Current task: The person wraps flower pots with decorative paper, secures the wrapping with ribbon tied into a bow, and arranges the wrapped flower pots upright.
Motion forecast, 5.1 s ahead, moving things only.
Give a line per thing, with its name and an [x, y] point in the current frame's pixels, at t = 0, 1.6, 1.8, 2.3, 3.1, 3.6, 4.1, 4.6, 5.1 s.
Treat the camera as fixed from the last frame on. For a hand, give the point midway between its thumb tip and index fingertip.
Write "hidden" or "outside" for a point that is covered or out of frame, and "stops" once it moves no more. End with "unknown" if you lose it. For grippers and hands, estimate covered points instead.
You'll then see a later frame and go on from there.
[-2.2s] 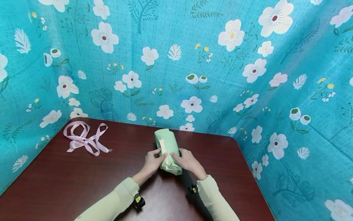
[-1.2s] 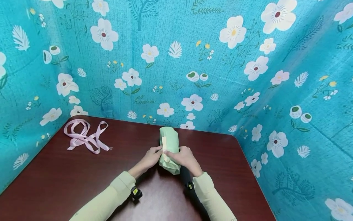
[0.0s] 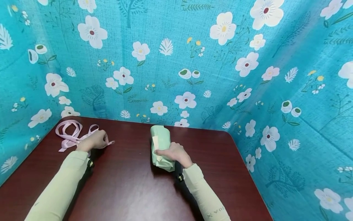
pink ribbon: [74, 139] [108, 134] [107, 136] [107, 135] [107, 135] [107, 135] [107, 135] [107, 134] [128, 129]
left hand: [110, 143] [161, 114] [158, 120] [160, 142] [163, 145] [165, 150] [165, 155] [168, 154] [168, 154]
right hand: [165, 153] [165, 152] [165, 152] [164, 152] [161, 156] [162, 157] [170, 135] [169, 139] [193, 140]

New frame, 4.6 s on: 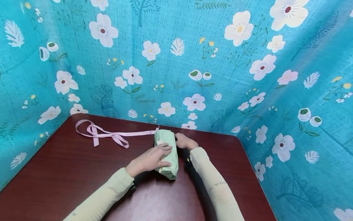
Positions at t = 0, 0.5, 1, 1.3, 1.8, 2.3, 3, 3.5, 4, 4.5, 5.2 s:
flower pot wrapped in green paper: [167, 153] [168, 154] [168, 154] [168, 154] [167, 154] [166, 154] [165, 154] [166, 154] [167, 152] [167, 132] [168, 137]
pink ribbon: [114, 134] [136, 130] [146, 131] [144, 140] stops
left hand: [175, 158] [175, 158] [175, 158] [174, 158] [172, 158] [169, 157] [168, 157] [166, 158] [167, 156] [169, 137] [169, 140]
right hand: [176, 142] [200, 144] [223, 150] [194, 149] [172, 157] [168, 157] [168, 160] [168, 162] [168, 158] [171, 139] [171, 145]

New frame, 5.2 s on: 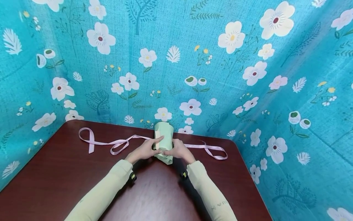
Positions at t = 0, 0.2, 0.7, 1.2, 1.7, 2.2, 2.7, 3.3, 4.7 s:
flower pot wrapped in green paper: [164, 142] [165, 145] [164, 154] [165, 149] [161, 148] [161, 150] [163, 154] [161, 154] [158, 154]
left hand: [166, 144] [166, 147] [167, 157] [166, 154] [163, 150] [162, 152] [165, 158] [163, 158] [140, 148]
right hand: [168, 149] [168, 153] [167, 161] [167, 157] [164, 155] [163, 158] [166, 162] [165, 161] [161, 154]

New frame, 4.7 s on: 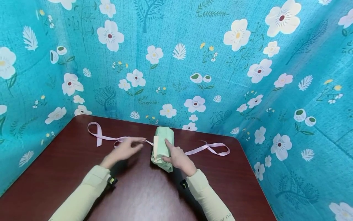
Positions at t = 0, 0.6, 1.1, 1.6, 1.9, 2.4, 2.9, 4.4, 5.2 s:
pink ribbon: [148, 142] [145, 141] [146, 141] [148, 142] [150, 142] [153, 139] [148, 140] [167, 136] [169, 140]
left hand: [146, 142] [101, 144] [108, 122] [149, 107] [156, 118] [174, 114] [207, 132] [170, 155] [170, 155]
right hand: [166, 149] [166, 149] [166, 149] [166, 149] [166, 149] [166, 149] [169, 153] [182, 155] [196, 150]

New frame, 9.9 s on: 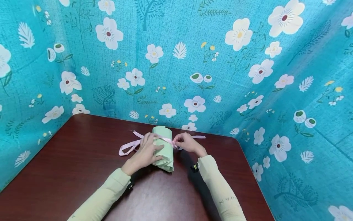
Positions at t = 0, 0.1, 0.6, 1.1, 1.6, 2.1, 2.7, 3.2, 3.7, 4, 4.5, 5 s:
right hand: [177, 144] [177, 145] [181, 147] [181, 148] [176, 146] [179, 149] [182, 146] [185, 143] [187, 144] [193, 143] [197, 140] [194, 138]

